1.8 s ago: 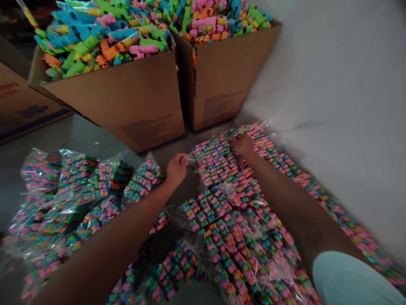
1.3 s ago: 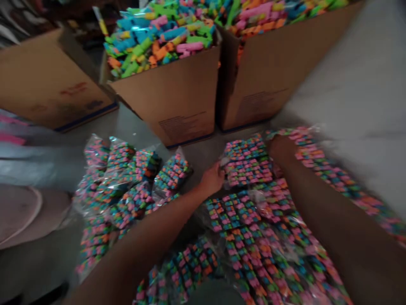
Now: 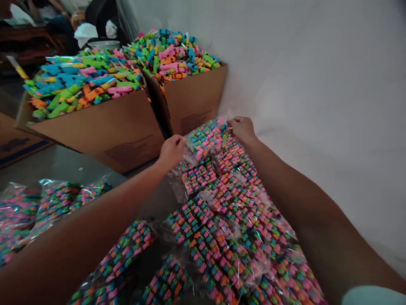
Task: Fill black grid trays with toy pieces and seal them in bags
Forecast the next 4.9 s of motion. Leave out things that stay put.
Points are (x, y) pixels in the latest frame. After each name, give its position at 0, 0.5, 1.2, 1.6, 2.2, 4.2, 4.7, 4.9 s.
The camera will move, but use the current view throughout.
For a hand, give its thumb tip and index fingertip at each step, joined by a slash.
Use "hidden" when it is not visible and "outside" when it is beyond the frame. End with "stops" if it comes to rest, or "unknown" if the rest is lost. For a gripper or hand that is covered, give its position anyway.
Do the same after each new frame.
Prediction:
clear bag of colorful toys: (208, 138) (233, 141) (239, 142) stops
clear bag of colorful toys: (130, 246) (130, 246) (130, 246) (130, 246) (125, 254) hidden hidden hidden
clear bag of colorful toys: (166, 281) (166, 281) (166, 281) (166, 281) (166, 281) outside (165, 298) (165, 298)
left hand: (185, 140)/(186, 145) (217, 147)/(219, 147) (116, 214)/(122, 212) (48, 262)/(49, 257) (85, 303)/(79, 290) unknown
right hand: (229, 122)/(227, 126) (253, 128)/(251, 128) unknown

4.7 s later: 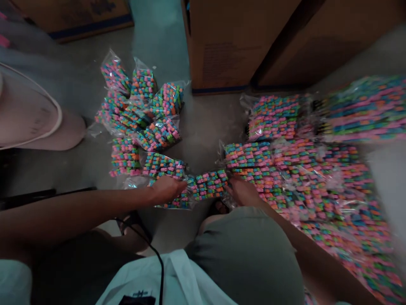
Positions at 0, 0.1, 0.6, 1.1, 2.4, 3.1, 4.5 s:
clear bag of colorful toys: (208, 185) (209, 185) (212, 175) (275, 166) hidden hidden hidden
clear bag of colorful toys: (164, 166) (164, 166) (164, 166) (164, 166) (164, 166) (162, 171) (332, 173)
clear bag of colorful toys: (178, 202) (178, 202) (178, 202) (178, 202) (178, 202) (162, 196) (350, 219)
left hand: (181, 190)/(180, 191) (184, 189)/(182, 192) (192, 171)/(191, 174) (313, 159)/(291, 167) (152, 175)/(155, 169) (133, 179)/(134, 164) (340, 183)/(310, 183)
right hand: (225, 185)/(230, 186) (226, 184)/(228, 186) (234, 179)/(237, 186) (345, 168)/(340, 180) (241, 170)/(234, 176) (179, 190)/(183, 190) outside

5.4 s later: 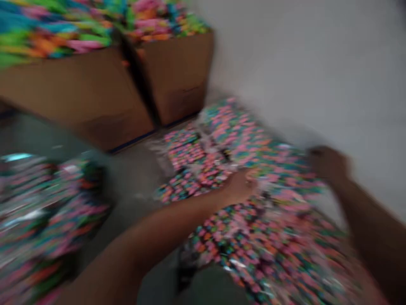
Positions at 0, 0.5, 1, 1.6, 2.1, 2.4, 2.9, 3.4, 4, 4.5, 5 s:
clear bag of colorful toys: (82, 223) (82, 223) (78, 227) (82, 228) (102, 213) (106, 215) (50, 290) (47, 290) (39, 300) (74, 276) outside
clear bag of colorful toys: (9, 301) (9, 301) (9, 301) (9, 301) (9, 301) (9, 301) (9, 301) (9, 301) outside (24, 268) outside
left hand: (261, 185)/(263, 176) outside outside outside (40, 250)/(49, 223) (43, 280)/(52, 277) outside outside outside unknown

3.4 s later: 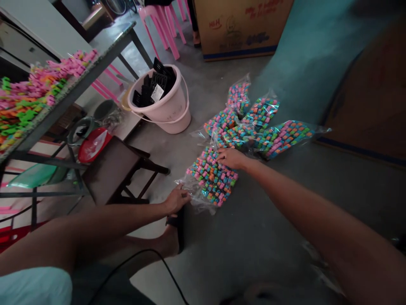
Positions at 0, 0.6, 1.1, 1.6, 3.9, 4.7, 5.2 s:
clear bag of colorful toys: (214, 176) (214, 179) (360, 286) hidden hidden hidden hidden
clear bag of colorful toys: (202, 166) (204, 171) (323, 208) hidden hidden hidden hidden
clear bag of colorful toys: (284, 138) (284, 138) hidden hidden (265, 150) (239, 164) (239, 164)
clear bag of colorful toys: (238, 136) (238, 136) (238, 136) (238, 136) (238, 136) (235, 136) (225, 144)
right hand: (219, 160)/(217, 164) (228, 163)/(227, 166) outside unknown

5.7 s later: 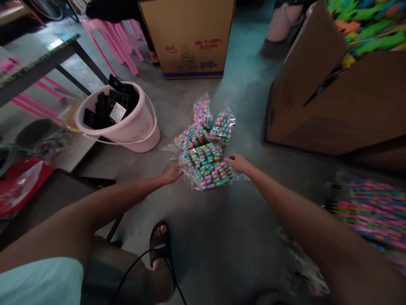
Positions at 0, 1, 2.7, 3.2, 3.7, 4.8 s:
clear bag of colorful toys: (216, 176) (208, 175) outside hidden hidden hidden
clear bag of colorful toys: (203, 157) (196, 160) outside hidden hidden hidden
clear bag of colorful toys: (223, 126) (223, 126) (223, 126) (223, 126) (221, 127) (210, 161)
clear bag of colorful toys: (191, 137) (191, 137) (191, 137) (191, 137) (190, 139) (186, 153)
left hand: (185, 171)/(187, 169) (174, 177)/(177, 179) outside (236, 153)/(235, 144) (184, 149)/(182, 140) (191, 177)/(185, 184)
right hand: (226, 161)/(227, 164) (211, 148)/(212, 151) outside unknown

